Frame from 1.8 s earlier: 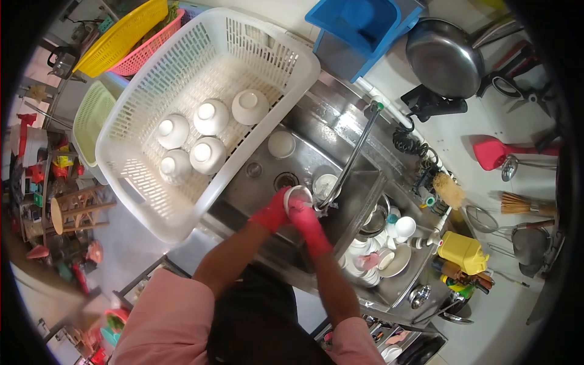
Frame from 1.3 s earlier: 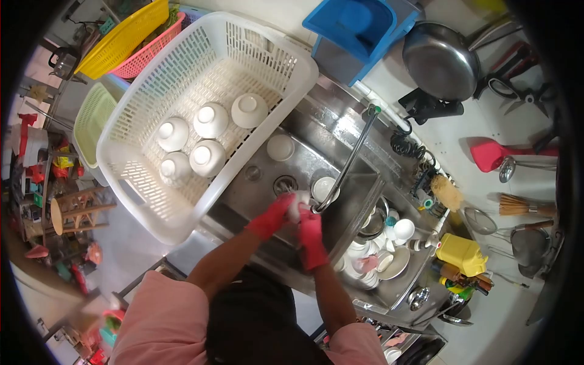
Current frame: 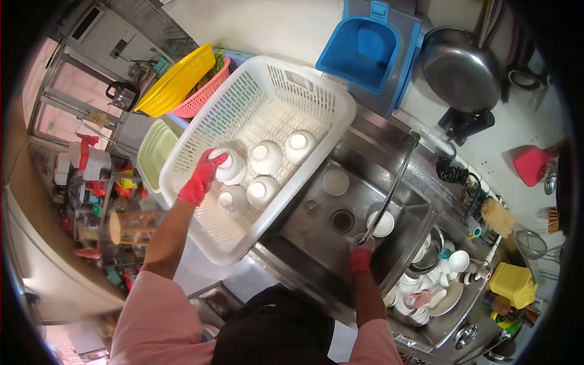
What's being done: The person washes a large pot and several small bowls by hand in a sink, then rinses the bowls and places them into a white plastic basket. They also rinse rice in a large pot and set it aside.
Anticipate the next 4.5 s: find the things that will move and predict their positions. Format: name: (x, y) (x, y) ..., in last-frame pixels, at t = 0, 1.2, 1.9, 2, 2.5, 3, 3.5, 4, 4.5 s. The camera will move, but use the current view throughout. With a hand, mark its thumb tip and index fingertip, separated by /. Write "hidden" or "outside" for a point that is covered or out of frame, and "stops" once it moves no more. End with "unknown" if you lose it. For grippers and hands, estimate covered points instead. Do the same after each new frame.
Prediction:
small white bowl: (362, 243) (349, 241) (343, 230) (346, 229) (348, 247) (348, 231) (349, 237) (327, 228) (226, 192)
left hand: (225, 155)/(222, 150) (349, 232)/(349, 227) (333, 223)/(342, 221) (336, 223)/(346, 226) (353, 254)/(356, 240) (349, 253)/(352, 241) (342, 220)/(349, 224) (335, 243)/(318, 211) (232, 193)/(223, 171)
right hand: (355, 242)/(358, 242) (357, 239)/(350, 238) (344, 229)/(344, 227) (334, 236)/(337, 231) (346, 241)/(346, 240) (336, 236)/(341, 231) (359, 228)/(352, 231) (364, 232)/(366, 232) (373, 226)/(376, 228)

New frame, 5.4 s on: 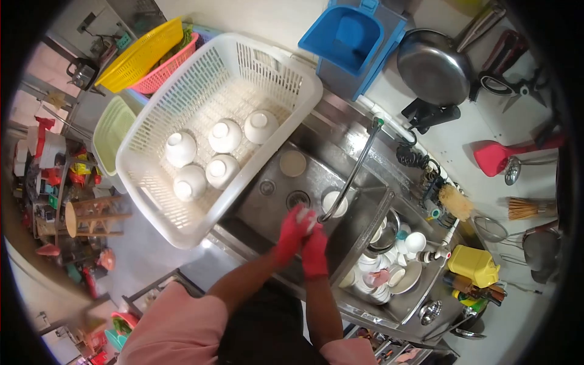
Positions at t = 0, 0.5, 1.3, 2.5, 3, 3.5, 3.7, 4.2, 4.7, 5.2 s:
small white bowl: (307, 219) (308, 216) (305, 225) (309, 217) (286, 194) (218, 129) (224, 133) stops
small white bowl: (335, 204) (335, 204) (335, 204) (335, 204) (335, 204) (330, 209) (313, 213) (304, 214) (308, 218) (301, 209)
left hand: (309, 217)/(308, 208) (295, 207)/(308, 210) (306, 208)/(318, 215) (299, 210)/(305, 209) (295, 211)/(272, 174) (213, 120)/(207, 113) (220, 123)/(215, 118) (302, 211)/(299, 204) (304, 211)/(307, 205) (298, 204)/(308, 206)
right hand: (315, 225)/(308, 222) (309, 212)/(306, 212) (309, 221)/(309, 218) (318, 215)/(319, 212) (327, 212)/(328, 208) (326, 209)/(325, 210) (320, 212)/(317, 209) (315, 220)/(308, 214) (312, 215)/(312, 211) (295, 215)/(297, 210)

